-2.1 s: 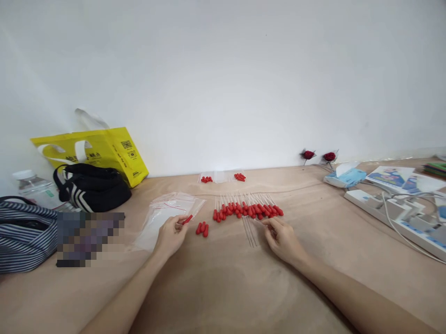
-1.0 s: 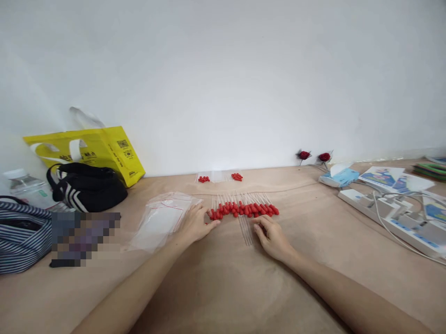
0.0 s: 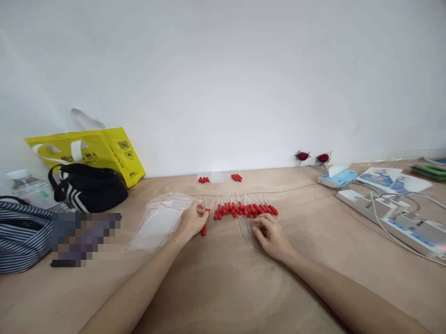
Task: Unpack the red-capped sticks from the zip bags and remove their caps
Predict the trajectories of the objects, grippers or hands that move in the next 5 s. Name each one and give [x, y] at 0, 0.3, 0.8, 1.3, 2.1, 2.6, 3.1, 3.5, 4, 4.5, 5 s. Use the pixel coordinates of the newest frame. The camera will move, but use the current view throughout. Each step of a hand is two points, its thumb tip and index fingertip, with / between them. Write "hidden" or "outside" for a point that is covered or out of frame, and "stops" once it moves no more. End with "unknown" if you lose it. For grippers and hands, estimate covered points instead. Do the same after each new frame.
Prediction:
red rubber cap: [207, 212] [198, 212] [226, 242] [226, 243] [218, 242] [182, 220] [187, 228] stops
clear glass stick: [206, 202] [207, 197] [235, 241] [237, 242] [245, 240] [255, 219] [251, 228] hidden hidden hidden hidden
red rubber cap: hidden [201, 215] [201, 215] [201, 215] [201, 215] [201, 215] [201, 215] [201, 215] [202, 214] [218, 237] [226, 241]
clear glass stick: hidden hidden [202, 204] [202, 204] [202, 204] [202, 204] [202, 204] [202, 204] [204, 203] [235, 232] [236, 241]
left hand: [206, 212]/[204, 211] [199, 210]/[196, 210] [219, 245]/[221, 250] [223, 248]/[229, 243] [217, 245]/[223, 247] [183, 224]/[186, 217] [193, 230]/[188, 230] [190, 222]/[186, 225] [203, 211]/[197, 218] [217, 238]/[216, 239] [227, 245]/[230, 239]
right hand: [256, 228]/[251, 225] [256, 228]/[252, 226] [240, 243]/[234, 239] [242, 241]/[236, 243] [249, 241]/[245, 241] [263, 226]/[253, 220] [255, 230]/[249, 229] [254, 235]/[246, 229] [257, 231]/[249, 228] [250, 238]/[243, 222] [241, 241]/[235, 239]

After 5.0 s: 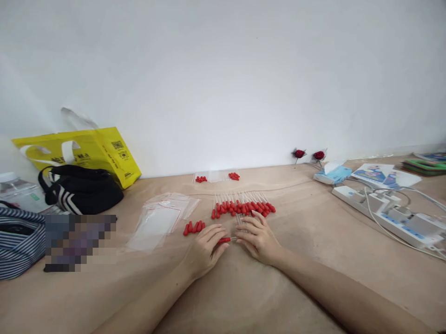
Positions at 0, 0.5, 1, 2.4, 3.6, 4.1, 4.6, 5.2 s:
clear glass stick: [235, 239] [235, 240] [236, 242] [253, 227] hidden hidden hidden hidden
red rubber cap: hidden hidden hidden hidden [217, 233] [226, 239] [227, 242] [230, 246]
clear glass stick: hidden hidden hidden hidden [234, 221] [238, 238] [236, 241] [238, 246]
left hand: [226, 244]/[229, 238] [226, 243]/[231, 242] [224, 243]/[231, 243] [207, 220]/[206, 215] [213, 238]/[217, 232] [223, 244]/[227, 234] [226, 244]/[230, 243] [226, 247]/[231, 250]
right hand: [239, 240]/[234, 237] [242, 241]/[232, 241] [242, 243]/[235, 243] [257, 228]/[254, 231] [249, 232]/[244, 217] [242, 240]/[237, 236] [241, 244]/[233, 239] [243, 246]/[239, 245]

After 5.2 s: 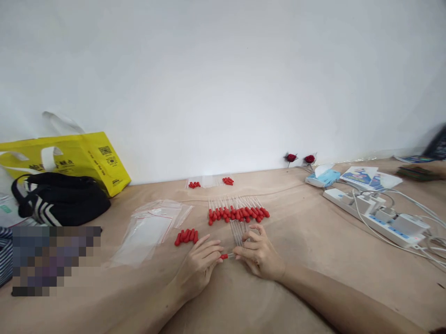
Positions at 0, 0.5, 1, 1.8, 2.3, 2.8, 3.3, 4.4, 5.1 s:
red rubber cap: [224, 256] [216, 253] [173, 225] [172, 240] stops
clear glass stick: [232, 255] [236, 249] [254, 224] [247, 234] [247, 234] hidden hidden hidden hidden
red rubber cap: hidden hidden hidden hidden hidden [231, 216] [228, 221] [224, 255] [217, 258]
clear glass stick: hidden hidden hidden hidden hidden hidden [229, 208] [233, 254] [244, 245]
left hand: [220, 257]/[225, 260] [212, 255]/[218, 257] [174, 228]/[175, 221] [174, 239]/[173, 241] [177, 232]/[176, 235] [242, 217]/[235, 226] [231, 221]/[228, 231] [222, 259]/[228, 253] [213, 257]/[219, 259]
right hand: [238, 255]/[233, 254] [244, 249]/[240, 250] [261, 231]/[252, 226] [255, 235]/[249, 229] [253, 230]/[247, 228] [261, 229]/[256, 229] [258, 228]/[253, 226] [233, 260]/[229, 250] [248, 244]/[244, 246]

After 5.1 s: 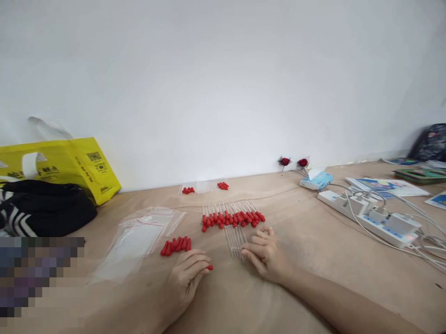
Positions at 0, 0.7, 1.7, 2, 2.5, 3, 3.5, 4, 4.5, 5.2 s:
red rubber cap: [210, 267] [169, 232] [156, 245] [156, 246] [157, 249] [157, 249] [157, 249] [157, 249] [157, 249] hidden
clear glass stick: [238, 252] [248, 232] [247, 237] [245, 238] hidden hidden hidden hidden hidden hidden
red rubber cap: hidden hidden hidden hidden [243, 219] [222, 250] [204, 267] [212, 267] [203, 263] [158, 246]
clear glass stick: hidden hidden hidden hidden [239, 208] [220, 234] [220, 261] [221, 266] [240, 243] [251, 233]
left hand: [205, 267]/[212, 269] [172, 237]/[167, 230] [171, 237]/[169, 243] [165, 234]/[165, 245] [171, 237]/[171, 240] [224, 231]/[229, 235] [212, 268]/[217, 263] [211, 265]/[211, 275] [204, 262]/[207, 268] [165, 246]/[161, 248]
right hand: [243, 251]/[239, 253] [257, 239]/[253, 240] [254, 235]/[245, 234] [248, 231]/[245, 232] [242, 220]/[241, 221] [225, 252]/[224, 249] [224, 268]/[217, 256] [224, 264]/[220, 266] [247, 245]/[238, 242] [258, 236]/[253, 237]

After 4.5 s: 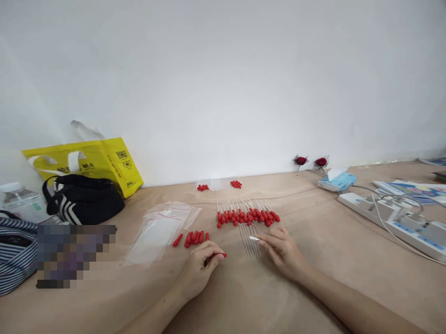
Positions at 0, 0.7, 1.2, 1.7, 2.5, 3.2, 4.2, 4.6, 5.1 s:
red rubber cap: [221, 255] [179, 236] [174, 237] [178, 241] [178, 241] [178, 241] [178, 241] [178, 241] hidden
clear glass stick: [256, 239] [266, 231] [262, 235] [262, 237] hidden hidden hidden hidden hidden
red rubber cap: hidden hidden hidden hidden [267, 218] [223, 261] [232, 264] [223, 260] [176, 224]
clear glass stick: hidden hidden hidden hidden [263, 206] [222, 236] [239, 264] [249, 251] [243, 226]
left hand: [222, 255]/[224, 261] [185, 237]/[181, 238] [178, 231]/[175, 242] [214, 251]/[215, 256] [214, 250]/[214, 257] [228, 247]/[231, 253] [230, 264]/[229, 274] [224, 260]/[227, 268] [176, 227]/[175, 219]
right hand: [264, 242]/[254, 239] [274, 235]/[269, 235] [264, 230]/[259, 233] [264, 226]/[262, 237] [264, 217]/[263, 217] [233, 264]/[226, 260] [243, 262]/[242, 264] [252, 251]/[248, 254] [251, 235]/[238, 229]

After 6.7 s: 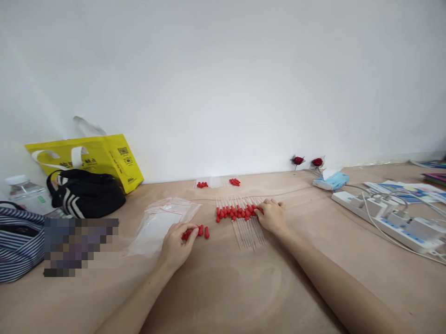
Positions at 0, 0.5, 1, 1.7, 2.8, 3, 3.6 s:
red rubber cap: [259, 212] [237, 236] [229, 246] [232, 252] [178, 228] [177, 227] hidden
clear glass stick: [255, 201] [229, 217] [237, 245] [241, 252] [236, 229] [236, 230] [235, 233]
left hand: [197, 229]/[197, 230] [239, 225]/[242, 231] [230, 249]/[234, 246] [232, 254]/[229, 261] [189, 225]/[185, 223] [189, 222]/[185, 220] [206, 235]/[208, 236]
right hand: [257, 208]/[257, 212] [239, 240]/[237, 240] [238, 251]/[231, 241] [243, 251]/[241, 253] [243, 225]/[238, 229] [241, 229]/[238, 234] [230, 244]/[233, 240]

